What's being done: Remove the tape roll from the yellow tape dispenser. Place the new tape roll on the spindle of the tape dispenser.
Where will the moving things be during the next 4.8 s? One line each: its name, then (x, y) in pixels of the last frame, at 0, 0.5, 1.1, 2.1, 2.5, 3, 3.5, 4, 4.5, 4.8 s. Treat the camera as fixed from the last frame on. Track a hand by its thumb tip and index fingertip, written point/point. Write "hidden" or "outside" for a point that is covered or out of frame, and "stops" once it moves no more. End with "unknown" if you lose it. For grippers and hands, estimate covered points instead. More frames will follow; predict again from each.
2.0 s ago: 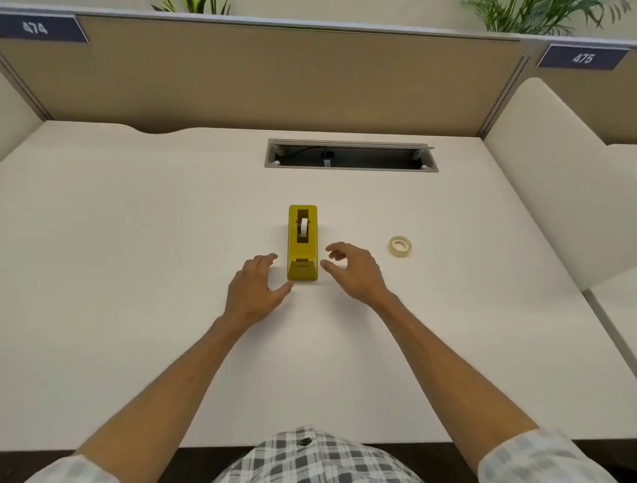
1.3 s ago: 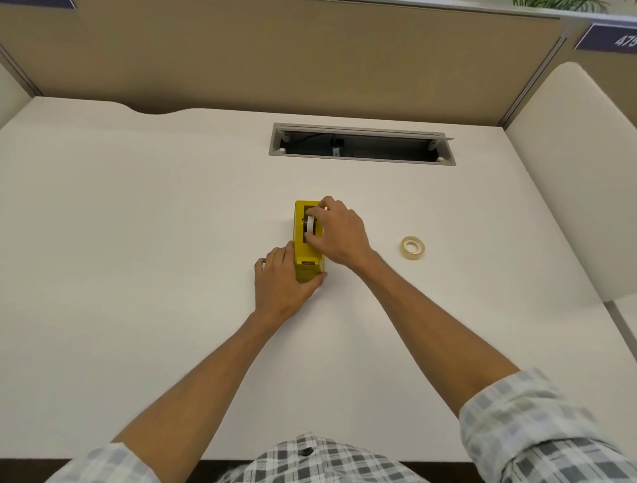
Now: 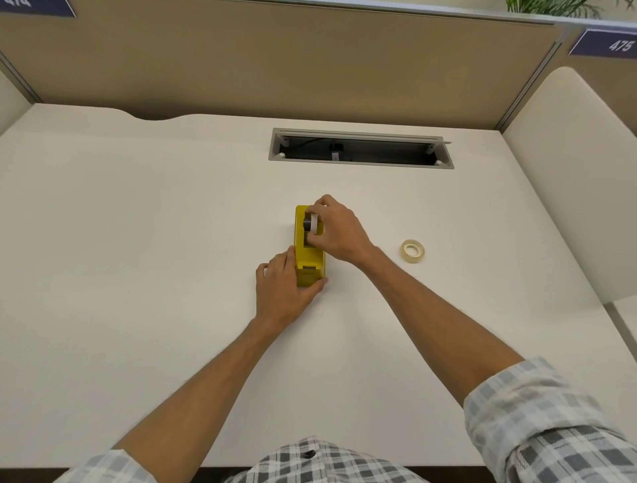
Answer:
white tape roll: (315, 223) (314, 223) (315, 223) (318, 235) (321, 253) (330, 262) (352, 259) (376, 269) stops
black plastic spindle: (310, 223) (309, 224) (309, 224) (311, 235) (315, 252) (322, 259) (320, 251) stops
left hand: (325, 276)/(294, 247) (325, 276)/(294, 248) (325, 276)/(295, 248) (289, 259)/(289, 246) (310, 253)/(315, 245) (312, 256)/(318, 250) (315, 251)/(319, 244) (320, 250)/(321, 241) stops
right hand: (304, 237)/(308, 212) (307, 235)/(308, 216) (303, 232)/(306, 216) (307, 246)/(306, 227) (311, 264)/(306, 243) (325, 278)/(325, 243) (350, 268)/(356, 245) (372, 278)/(375, 249) (377, 267)/(386, 248) (404, 262)/(414, 235)

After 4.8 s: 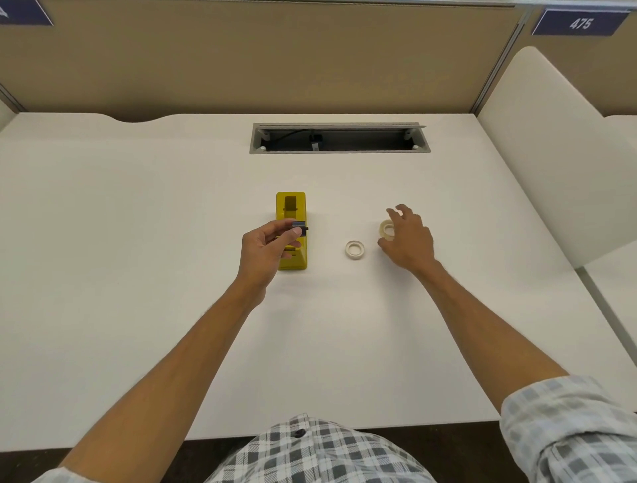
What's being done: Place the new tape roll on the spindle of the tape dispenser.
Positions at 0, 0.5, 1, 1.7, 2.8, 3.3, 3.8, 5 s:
black plastic spindle: (300, 229) (299, 229) (308, 229) (309, 229) (300, 227) (295, 220) (290, 211) (291, 209)
yellowish tape roll: (389, 230) (383, 222) (323, 231) (316, 231) (300, 226) (294, 219) (290, 210) (290, 208)
left hand: (296, 231)/(297, 222) (296, 237)/(298, 224) (306, 237)/(307, 220) (308, 237)/(311, 219) (295, 229)/(297, 215) (287, 223)/(289, 209) (284, 214)/(288, 201) (283, 212)/(284, 200)
right hand: (383, 241)/(391, 214) (375, 229)/(381, 212) (321, 240)/(324, 215) (317, 242)/(316, 214) (309, 223)/(303, 208) (306, 220)/(300, 214) (296, 214)/(295, 204) (295, 208)/(297, 201)

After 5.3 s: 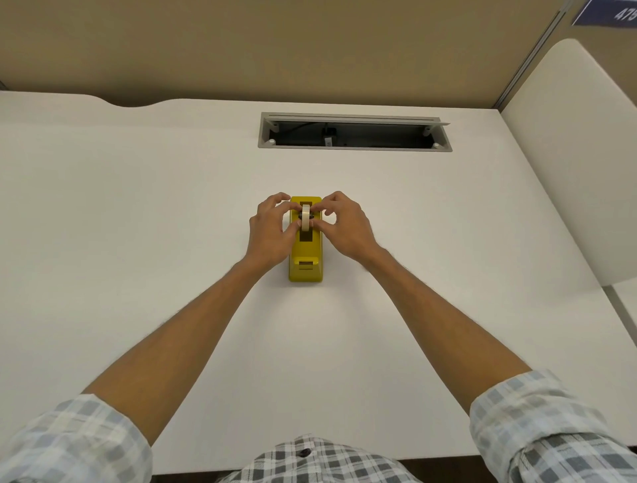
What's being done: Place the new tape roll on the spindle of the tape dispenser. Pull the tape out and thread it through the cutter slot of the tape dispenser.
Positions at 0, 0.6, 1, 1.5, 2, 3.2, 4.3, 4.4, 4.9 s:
left hand: (298, 221)/(299, 207) (299, 224)/(299, 212) (298, 226)/(296, 205) (310, 227)/(303, 200) stops

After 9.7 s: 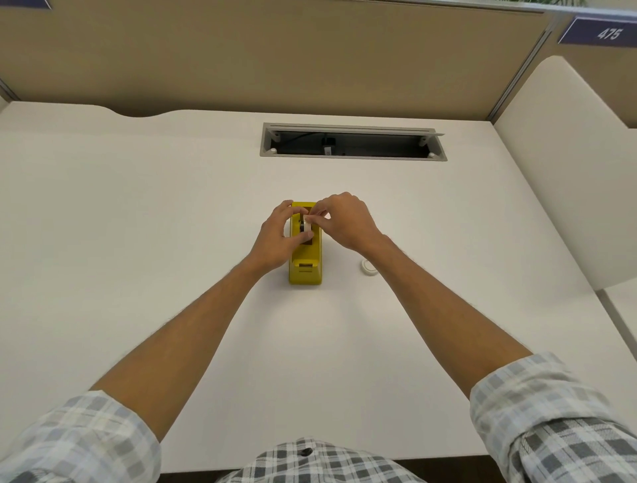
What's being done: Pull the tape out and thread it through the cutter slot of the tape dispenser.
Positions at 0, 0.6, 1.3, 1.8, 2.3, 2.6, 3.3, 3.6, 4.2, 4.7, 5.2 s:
left hand: (313, 230)/(307, 211) (315, 231)/(308, 210) (312, 231)/(302, 208) (309, 224)/(304, 210) (309, 231)/(302, 209) (300, 229)/(300, 205) (305, 216)/(304, 211) (305, 215)/(305, 213) (307, 215)/(303, 210) (302, 212)/(303, 212) (302, 226)/(304, 212)
right hand: (307, 212)/(311, 212) (306, 211)/(313, 216) (308, 209)/(313, 213) (308, 209)/(313, 211) (306, 209)/(312, 210) (307, 216)/(307, 216) (307, 222)/(305, 216) stops

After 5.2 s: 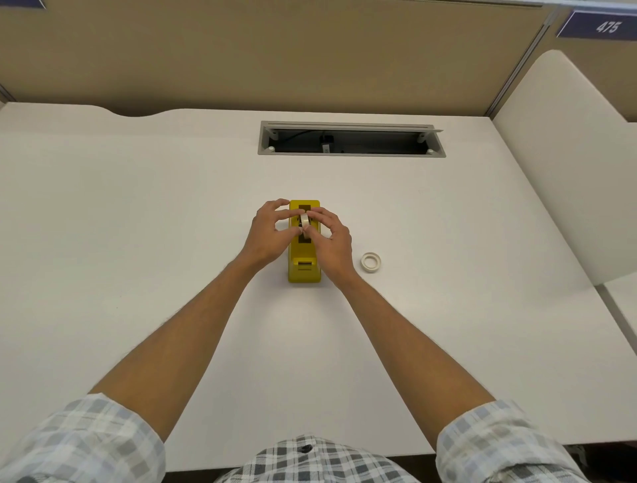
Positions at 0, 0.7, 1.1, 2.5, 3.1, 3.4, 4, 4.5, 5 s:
left hand: (301, 224)/(302, 210) (305, 229)/(302, 211) (308, 228)/(304, 210) (313, 239)/(306, 209) (314, 241)/(306, 211) (315, 242)/(307, 211) (307, 230)/(304, 210) (310, 229)/(308, 211) (310, 224)/(307, 210)

